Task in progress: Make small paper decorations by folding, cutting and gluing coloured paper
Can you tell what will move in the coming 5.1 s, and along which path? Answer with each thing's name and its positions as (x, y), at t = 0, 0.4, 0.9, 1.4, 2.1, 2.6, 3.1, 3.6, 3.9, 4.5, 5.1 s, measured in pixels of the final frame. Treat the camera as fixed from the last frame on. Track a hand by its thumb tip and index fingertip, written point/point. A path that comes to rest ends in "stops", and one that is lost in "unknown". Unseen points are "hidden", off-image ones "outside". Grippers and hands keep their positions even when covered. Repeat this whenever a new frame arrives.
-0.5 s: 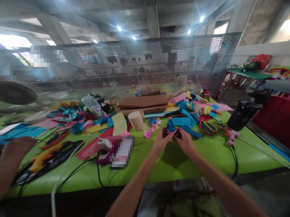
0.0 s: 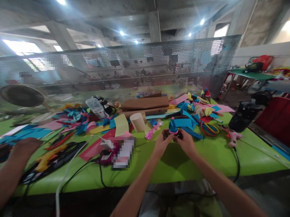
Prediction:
blue paper cone decoration with pink trim: (173, 127) (175, 127) (176, 127) (176, 127) (177, 126) (178, 126) (178, 125) (179, 124) (174, 128) stops
left hand: (173, 134)/(171, 131) (176, 139)/(174, 136) (177, 140)/(176, 139) (177, 141)/(176, 139) (176, 139)/(177, 138) (177, 140)/(176, 139) (176, 140)/(176, 140) (175, 139)/(175, 137) (175, 139)/(175, 137) (174, 139)/(172, 136) (168, 133)/(168, 132)

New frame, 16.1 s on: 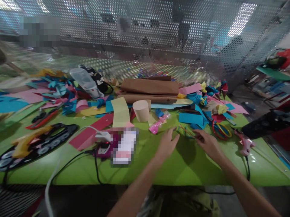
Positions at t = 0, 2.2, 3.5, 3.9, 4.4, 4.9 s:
thin yellow pencil: (189, 136) (206, 139) (202, 138) stops
right hand: (197, 139)/(192, 132) (216, 147)/(212, 143) (210, 145)/(205, 143) stops

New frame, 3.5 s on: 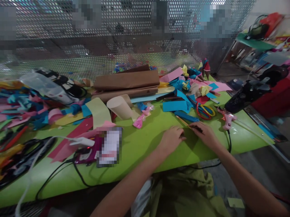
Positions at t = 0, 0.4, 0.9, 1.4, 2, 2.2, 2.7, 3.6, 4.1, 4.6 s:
left hand: (184, 136)/(183, 136) (181, 135)/(182, 136) (182, 136)/(182, 137) (181, 136)/(183, 137) (183, 138)/(184, 138) (182, 136)/(183, 137) (176, 131)/(177, 131) (163, 144)/(158, 129) (199, 170)/(201, 149) (205, 188)/(210, 167)
right hand: (193, 128)/(189, 127) (193, 128)/(189, 127) (193, 128)/(189, 127) (193, 128)/(189, 127) (193, 128)/(189, 127) (193, 128)/(189, 127) (193, 128)/(189, 127) (193, 129)/(190, 127) (195, 126)/(193, 125) (196, 122)/(193, 120)

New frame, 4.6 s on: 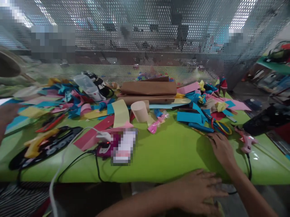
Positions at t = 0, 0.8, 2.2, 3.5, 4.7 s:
small plastic bag of pink beads: (157, 124) (157, 124) (167, 122) (170, 120) (172, 122)
left hand: (222, 214)/(227, 191) (177, 121)/(178, 129) (170, 121)/(173, 116) (176, 121)/(175, 120) (179, 125)/(177, 120)
right hand: (211, 138)/(207, 134) (182, 132)/(179, 125) (177, 122)/(176, 116) (182, 119)/(178, 116) (178, 120)/(180, 120)

